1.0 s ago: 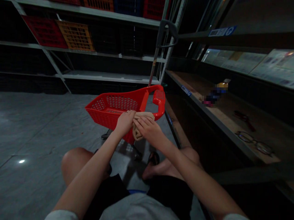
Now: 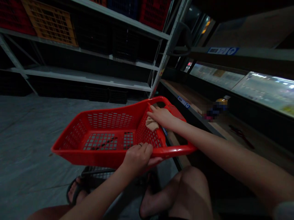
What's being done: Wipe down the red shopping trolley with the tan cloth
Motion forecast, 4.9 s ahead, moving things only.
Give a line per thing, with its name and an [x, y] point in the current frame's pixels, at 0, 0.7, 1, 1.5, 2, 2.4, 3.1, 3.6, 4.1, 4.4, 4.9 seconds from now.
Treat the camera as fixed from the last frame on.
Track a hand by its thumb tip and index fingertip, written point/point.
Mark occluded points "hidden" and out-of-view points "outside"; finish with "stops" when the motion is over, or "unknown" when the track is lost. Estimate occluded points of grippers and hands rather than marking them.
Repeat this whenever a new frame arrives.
red shopping trolley: [122, 137] [120, 136] [122, 135] [122, 134] [127, 130] [129, 127] [128, 128] [131, 122] [131, 117] [131, 114] [134, 115]
tan cloth: [152, 122] [148, 117] [146, 107] [155, 133] [145, 106] [146, 100] [156, 122] [162, 114] [150, 109] [159, 113] [169, 106]
left hand: [163, 158]/[148, 153] [161, 158]/[148, 154] [161, 154]/[147, 150] [159, 152]/[146, 145] [161, 146]/[148, 142] [158, 143]/[147, 139] [134, 135]/[128, 135] [133, 130]/[125, 131] [133, 124]/[133, 120] [134, 121]/[131, 119] [141, 121]/[138, 119]
right hand: [153, 116]/[150, 116] [149, 116]/[148, 117] [148, 104]/[147, 102] [159, 135]/[156, 138] [147, 102]/[146, 101] [150, 104]/[149, 105] [157, 130]/[152, 126] [159, 121]/[158, 117] [156, 115]/[152, 110] [154, 117]/[157, 111] [165, 113]/[169, 106]

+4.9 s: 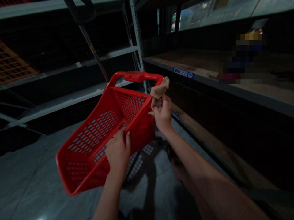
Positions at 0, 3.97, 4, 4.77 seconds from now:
red shopping trolley: [115, 130] [122, 128] [122, 129] [124, 126]
tan cloth: [159, 93] [130, 164] [130, 162] [132, 167]
left hand: [127, 133]/[126, 131] [106, 167]/[111, 155] [104, 168]/[110, 156] [118, 159]/[122, 147]
right hand: [157, 105]/[159, 93] [131, 156]/[134, 155] [131, 156]/[134, 155] [134, 169]/[133, 164]

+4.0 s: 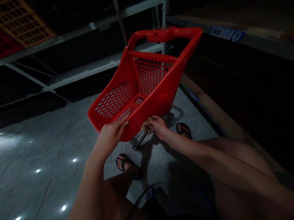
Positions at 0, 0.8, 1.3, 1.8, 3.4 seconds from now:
red shopping trolley: [143, 93] [145, 89] [144, 89] [141, 87] [138, 92]
tan cloth: [146, 126] [148, 130] [153, 111] [158, 95] [172, 131]
left hand: [127, 123]/[130, 116] [139, 118]/[142, 111] [133, 129]/[135, 123] [139, 120]/[140, 118] [154, 129]/[153, 127]
right hand: [147, 122]/[149, 121] [149, 132]/[148, 128] [148, 120]/[148, 114] [158, 104]/[159, 98] [175, 125]/[176, 122]

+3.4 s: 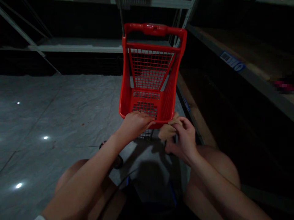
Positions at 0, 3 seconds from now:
red shopping trolley: [149, 86] [142, 132]
tan cloth: [169, 129] [176, 202]
left hand: [154, 124]/[153, 121] [154, 206]/[147, 197]
right hand: [174, 124]/[175, 123] [167, 195]/[157, 202]

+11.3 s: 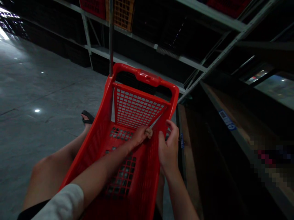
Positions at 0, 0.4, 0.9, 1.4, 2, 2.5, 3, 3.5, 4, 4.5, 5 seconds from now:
red shopping trolley: [126, 141] [131, 135] [130, 136] [132, 138] [133, 138] [132, 137] [130, 137] [133, 136] [132, 137] [134, 138] [130, 139]
tan cloth: [149, 132] [161, 109] [158, 108] [138, 128] [150, 109] [140, 101] [126, 126] [124, 88] [122, 107] [146, 89] [146, 90]
left hand: [154, 129]/[156, 128] [156, 116]/[160, 114] [153, 111]/[154, 108] [135, 131]/[136, 131] [144, 112]/[145, 111] [133, 102]/[136, 97] [124, 130]/[127, 128] [120, 90]/[121, 84] [120, 109]/[122, 105] [153, 98]/[156, 95] [137, 95]/[145, 88]
right hand: [161, 131]/[166, 121] [162, 125]/[166, 114] [160, 124]/[161, 115] [159, 123]/[155, 115] [159, 123]/[154, 117] [157, 123]/[152, 119] [156, 122]/[150, 120] [155, 123]/[149, 121] [153, 123]/[146, 123] [157, 123]/[152, 120] [159, 122]/[157, 117]

